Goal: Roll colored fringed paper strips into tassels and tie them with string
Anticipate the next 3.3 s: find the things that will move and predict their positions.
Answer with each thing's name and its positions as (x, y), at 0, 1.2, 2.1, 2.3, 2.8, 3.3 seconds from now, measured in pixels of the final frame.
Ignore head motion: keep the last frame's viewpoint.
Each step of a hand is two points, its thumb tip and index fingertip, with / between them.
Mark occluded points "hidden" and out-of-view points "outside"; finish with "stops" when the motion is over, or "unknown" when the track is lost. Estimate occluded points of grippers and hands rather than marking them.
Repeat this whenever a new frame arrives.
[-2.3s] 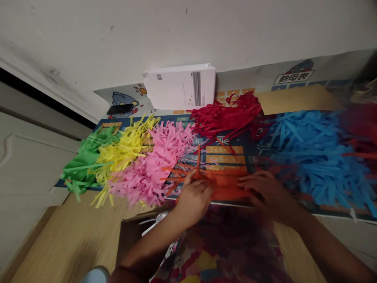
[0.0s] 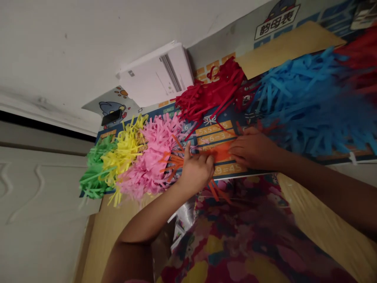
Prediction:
orange fringed paper strip: (221, 153) (218, 153) (213, 150) (220, 148) (217, 153) (218, 152)
left hand: (213, 164)/(211, 161) (206, 153)/(203, 158) (209, 154)/(209, 153) (209, 155)/(210, 152) (205, 157)/(207, 158) (203, 155)/(202, 158)

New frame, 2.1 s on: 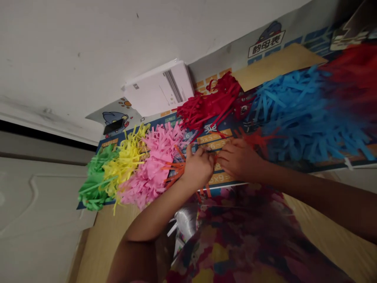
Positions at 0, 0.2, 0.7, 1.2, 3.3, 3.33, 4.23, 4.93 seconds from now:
orange fringed paper strip: (215, 158) (222, 156) (219, 161) (220, 160) (219, 157) (219, 157) (225, 202) (205, 198)
left hand: (212, 162)/(211, 161) (211, 163)/(212, 160) (208, 165)/(209, 166) (205, 163)/(204, 166) (218, 166)/(219, 163) (218, 166)/(219, 164) (223, 182)/(228, 181) (202, 163)/(206, 169)
right hand: (223, 162)/(224, 163) (234, 153)/(234, 157) (232, 156)/(230, 159) (232, 153)/(236, 155) (222, 159)/(226, 164) (222, 160)/(226, 165) (224, 179)/(229, 175) (225, 122)/(225, 125)

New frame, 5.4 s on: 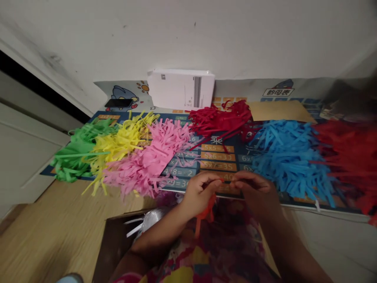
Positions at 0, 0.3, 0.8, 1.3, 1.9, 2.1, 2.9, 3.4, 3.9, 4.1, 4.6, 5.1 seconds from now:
orange fringed paper strip: (207, 208) (210, 209) (214, 189) (223, 203) (228, 200) (221, 193) (217, 191) (220, 193) (238, 201) (239, 201) (239, 215) (233, 238)
thin white string: hidden hidden (233, 184) (232, 197) hidden hidden (231, 194) (235, 196) hidden hidden hidden (277, 235)
left hand: (221, 180)/(222, 185) (226, 183)/(228, 185) (227, 184)/(228, 186) (226, 188)/(229, 191) (229, 191)/(232, 193) (230, 192)/(232, 189) (230, 187)/(230, 190) (234, 191)/(232, 192) (236, 196)/(239, 199) (239, 198)/(241, 199) (248, 215)/(246, 216) (263, 233)/(261, 235)
right hand: (233, 183)/(233, 180) (234, 183)/(237, 181) (230, 185)/(235, 186) (232, 190)/(236, 189) (235, 194)/(236, 193) (235, 194)/(236, 192) (235, 192)/(235, 188) (239, 194)/(238, 194) (242, 199)/(240, 195) (244, 200)/(242, 195) (276, 210)/(273, 212) (269, 230)/(267, 235)

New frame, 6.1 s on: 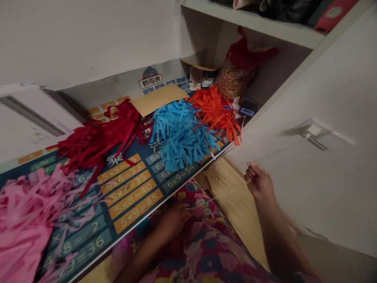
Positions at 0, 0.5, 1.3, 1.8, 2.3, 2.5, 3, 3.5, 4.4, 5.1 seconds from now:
orange fringed paper strip: (187, 228) (176, 237) (173, 233) (168, 234) (171, 231) (172, 236) hidden hidden (153, 240) (153, 240)
blue fringed paper strip: hidden hidden hidden hidden hidden hidden hidden (181, 116) (144, 92) (111, 162)
thin white string: (243, 167) (167, 201) (162, 202) (161, 207) (163, 201) (160, 205) hidden hidden hidden hidden
left hand: (189, 215)/(193, 220) (155, 212)/(154, 208) (154, 207)/(153, 205) (153, 207)/(150, 207) (157, 209)/(155, 207) (161, 208)/(154, 206) (171, 221)/(175, 221) unknown
right hand: (250, 162)/(249, 165) (170, 207)/(171, 209) (166, 205)/(168, 211) (165, 214)/(162, 215) (166, 205)/(165, 208) (164, 210)/(161, 196) unknown

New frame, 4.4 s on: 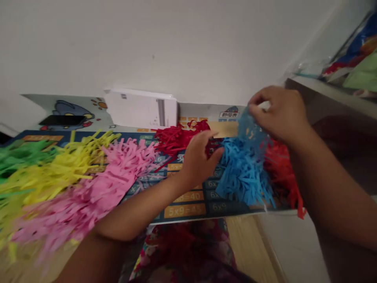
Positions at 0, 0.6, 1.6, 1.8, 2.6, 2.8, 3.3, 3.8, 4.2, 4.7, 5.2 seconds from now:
blue fringed paper strip: (250, 130) (200, 162) (190, 176) (203, 179) (197, 179) (193, 185) (192, 181) (191, 182) (191, 182) (198, 179) (194, 177)
left hand: (222, 151)/(221, 140) (197, 147)/(196, 132) (173, 190)/(179, 187) (188, 190)/(191, 189) (184, 189)/(187, 183) (179, 186)/(181, 188) (182, 183)/(182, 185) (182, 178)/(179, 182) (182, 177)/(179, 180) (185, 182)/(186, 184) (185, 183)/(184, 183)
right hand: (251, 106)/(250, 106) (198, 139)/(196, 141) unknown

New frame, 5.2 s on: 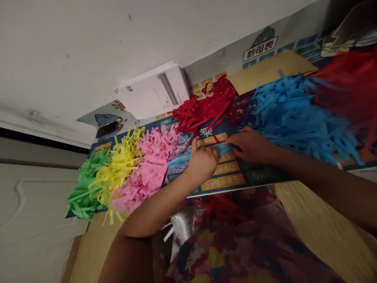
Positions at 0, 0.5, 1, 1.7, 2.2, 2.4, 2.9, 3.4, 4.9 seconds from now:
blue fringed paper strip: (223, 149) (218, 150) (218, 151) (219, 149) (219, 152) (218, 152) (218, 151) (218, 149) (222, 176)
left hand: (214, 156)/(212, 157) (206, 155)/(205, 157) (206, 151)/(203, 157) (216, 156)/(210, 153) (206, 157)/(207, 158) (205, 155)/(205, 158) (204, 153)/(203, 154) (214, 155)/(213, 152) (218, 189)/(227, 185)
right hand: (234, 148)/(224, 145) (232, 147)/(232, 150) (228, 145)/(235, 148) (225, 146)/(229, 148) (233, 147)/(233, 150) (232, 146)/(233, 148) (230, 145)/(234, 145) (223, 147)/(227, 148) (226, 185)/(228, 188)

